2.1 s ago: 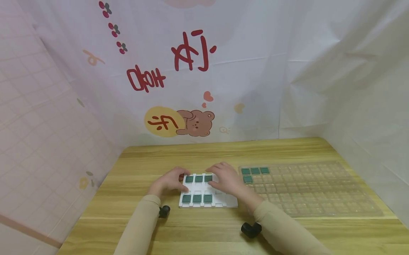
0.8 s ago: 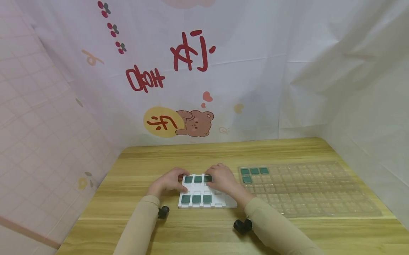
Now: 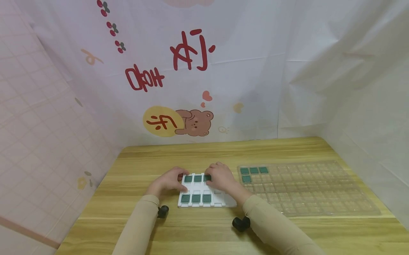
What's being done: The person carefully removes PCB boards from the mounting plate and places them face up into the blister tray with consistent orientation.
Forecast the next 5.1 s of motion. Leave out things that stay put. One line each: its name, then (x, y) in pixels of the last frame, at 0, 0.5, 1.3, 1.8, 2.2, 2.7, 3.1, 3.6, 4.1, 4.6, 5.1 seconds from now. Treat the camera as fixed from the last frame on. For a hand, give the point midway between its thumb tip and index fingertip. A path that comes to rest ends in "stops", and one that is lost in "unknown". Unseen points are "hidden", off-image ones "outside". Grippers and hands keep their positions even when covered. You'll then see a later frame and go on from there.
small green square PCB: (207, 178) (207, 178) (208, 178) (208, 178) (208, 177) (212, 177) (217, 176) (227, 173) (240, 169) (251, 168) (256, 171)
right hand: (206, 180) (206, 180) (207, 180) (207, 180) (207, 179) (211, 179) (217, 178) (226, 175) (240, 171) (251, 170) (256, 173)

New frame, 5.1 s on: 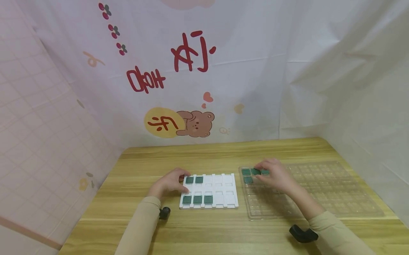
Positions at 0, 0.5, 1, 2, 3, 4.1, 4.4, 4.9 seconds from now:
small green square PCB: (257, 171) (260, 175) (260, 177) stops
right hand: (257, 174) (261, 177) (260, 179) (258, 180) (258, 180) (254, 170) (249, 171) (237, 175)

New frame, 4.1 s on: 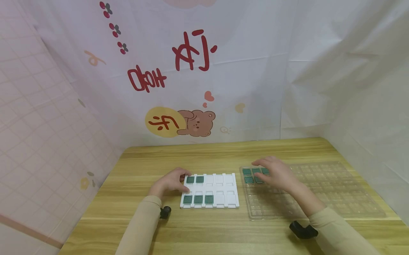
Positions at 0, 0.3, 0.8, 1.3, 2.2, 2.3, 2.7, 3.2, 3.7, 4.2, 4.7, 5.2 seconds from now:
right hand: (255, 170) (250, 171) (238, 175) (224, 185) (213, 195) (212, 196) (210, 197) (209, 199) stops

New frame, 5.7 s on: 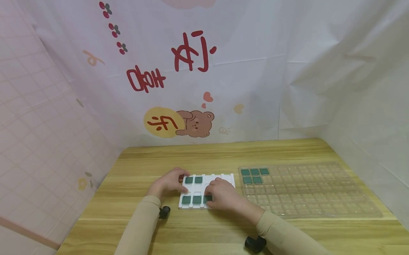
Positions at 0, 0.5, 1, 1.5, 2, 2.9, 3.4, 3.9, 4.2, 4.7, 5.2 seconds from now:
small green square PCB: (208, 198) (208, 196) (213, 193) (225, 189) (239, 185) (259, 179) (264, 176) (267, 173) (267, 175) (269, 176) (268, 178)
right hand: (208, 201) (208, 198) (213, 196) (225, 193) (239, 189) (259, 182) (264, 178) (267, 176) (268, 176) (269, 179) (268, 180)

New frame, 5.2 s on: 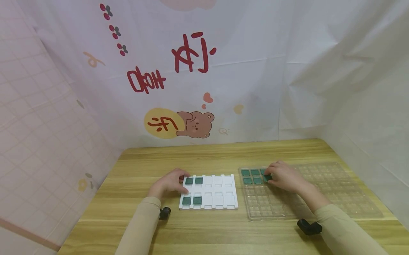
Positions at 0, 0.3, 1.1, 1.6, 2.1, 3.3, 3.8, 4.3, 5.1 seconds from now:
right hand: (269, 180) (269, 180) (268, 181) (269, 179) (269, 173) (252, 173) (237, 175) (223, 180) (207, 184)

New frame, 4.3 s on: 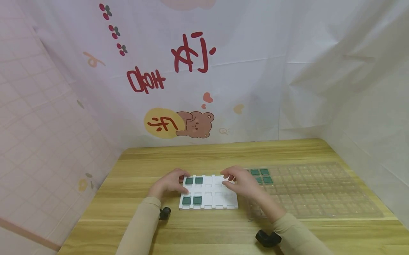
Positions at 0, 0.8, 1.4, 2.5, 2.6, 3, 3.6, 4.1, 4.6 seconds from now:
right hand: (223, 180) (207, 184) (199, 182) stops

